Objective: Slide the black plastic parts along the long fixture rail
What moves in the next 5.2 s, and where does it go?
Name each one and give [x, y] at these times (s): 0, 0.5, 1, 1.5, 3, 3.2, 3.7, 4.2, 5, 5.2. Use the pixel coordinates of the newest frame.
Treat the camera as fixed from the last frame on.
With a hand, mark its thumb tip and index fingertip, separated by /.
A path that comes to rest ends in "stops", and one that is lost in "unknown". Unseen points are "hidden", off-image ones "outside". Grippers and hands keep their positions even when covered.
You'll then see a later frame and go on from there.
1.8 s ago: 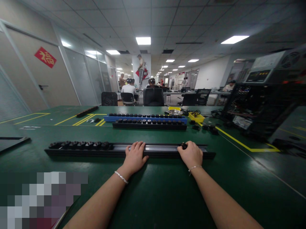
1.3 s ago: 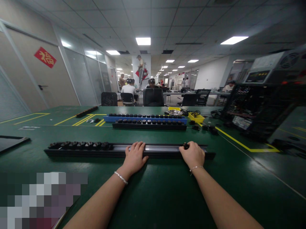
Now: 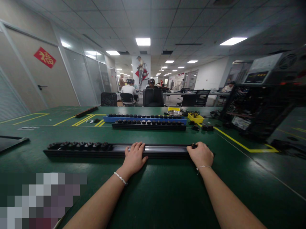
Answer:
small black plastic part: [194, 146] [196, 146] [198, 145] [200, 146] [209, 146] [211, 146] [221, 148] [230, 153] [228, 155] [228, 155]
right hand: [191, 146]/[195, 145] [192, 146]/[196, 146] [194, 146]/[199, 146] [196, 146]/[201, 145] [203, 146]/[210, 145] [205, 146]/[211, 145] [214, 147]/[221, 147] [225, 152]/[233, 151] [168, 155]/[170, 155] [170, 154]/[173, 155]

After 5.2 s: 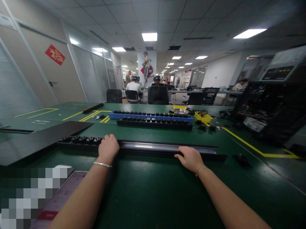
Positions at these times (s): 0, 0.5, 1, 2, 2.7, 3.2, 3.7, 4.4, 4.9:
small black plastic part: [114, 142] [115, 142] [116, 142] [119, 142] [124, 142] [127, 142] [130, 142] [133, 143] [135, 143]
left hand: [117, 142]/[113, 140] [117, 141]/[113, 140] [119, 141]/[113, 142] [121, 142]/[115, 142] [126, 142]/[120, 143] [129, 142]/[123, 143] [132, 142]/[126, 143] [135, 143]/[129, 143] [137, 143]/[132, 144]

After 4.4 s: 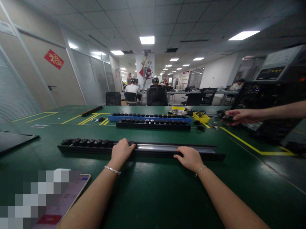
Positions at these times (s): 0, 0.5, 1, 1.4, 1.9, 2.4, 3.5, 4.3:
small black plastic part: [131, 144] [133, 144] [135, 144] [137, 145] [139, 145] [140, 145] [142, 146] [145, 146]
left hand: [134, 144]/[128, 145] [136, 145]/[130, 145] [137, 145]/[132, 146] [139, 146]/[133, 146] [140, 147]/[136, 146] [141, 147]/[137, 146] [142, 147]/[140, 146] [144, 148]/[141, 145]

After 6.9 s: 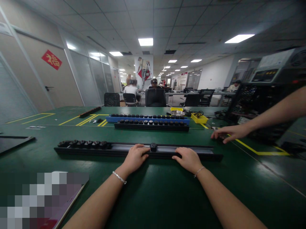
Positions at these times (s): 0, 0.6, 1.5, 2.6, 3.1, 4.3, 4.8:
small black plastic part: [153, 147] [156, 147] [158, 147] [161, 147] [165, 147] [175, 147] [176, 146]
right hand: [173, 156]/[175, 155] [171, 148]/[172, 149] [157, 148]/[158, 144] [160, 147]/[162, 145] [164, 147]/[165, 146] [174, 147]/[175, 147] [174, 147]/[175, 147]

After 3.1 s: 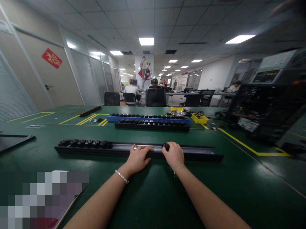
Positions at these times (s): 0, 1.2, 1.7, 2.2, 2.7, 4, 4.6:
small black plastic part: [166, 147] [176, 147] [177, 146] [176, 146] [177, 147] [187, 147] [188, 148]
left hand: [149, 159]/[153, 151] [149, 159]/[152, 151] [149, 158]/[152, 151] [148, 157]/[152, 151] [146, 155]/[152, 151] stops
right hand: [165, 147]/[166, 145] [175, 147]/[175, 147] [174, 147]/[176, 147] [174, 147]/[175, 147] [175, 147]/[176, 147] [184, 146]/[187, 146] [185, 148]/[190, 146]

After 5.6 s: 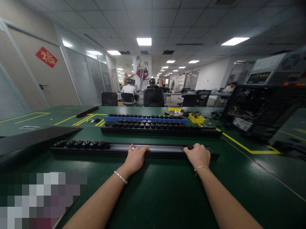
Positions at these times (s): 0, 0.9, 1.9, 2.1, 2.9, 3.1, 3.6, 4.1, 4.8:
small black plastic part: [190, 147] [196, 147] [203, 147] [204, 147] [209, 148] [210, 148] [212, 148] [214, 148] [217, 149]
right hand: [186, 146]/[192, 148] [191, 147]/[197, 149] [198, 146]/[205, 149] [198, 146]/[206, 148] [203, 146]/[210, 149] [204, 146]/[211, 149] [206, 146]/[213, 149] [208, 146]/[215, 149] [212, 146]/[218, 149]

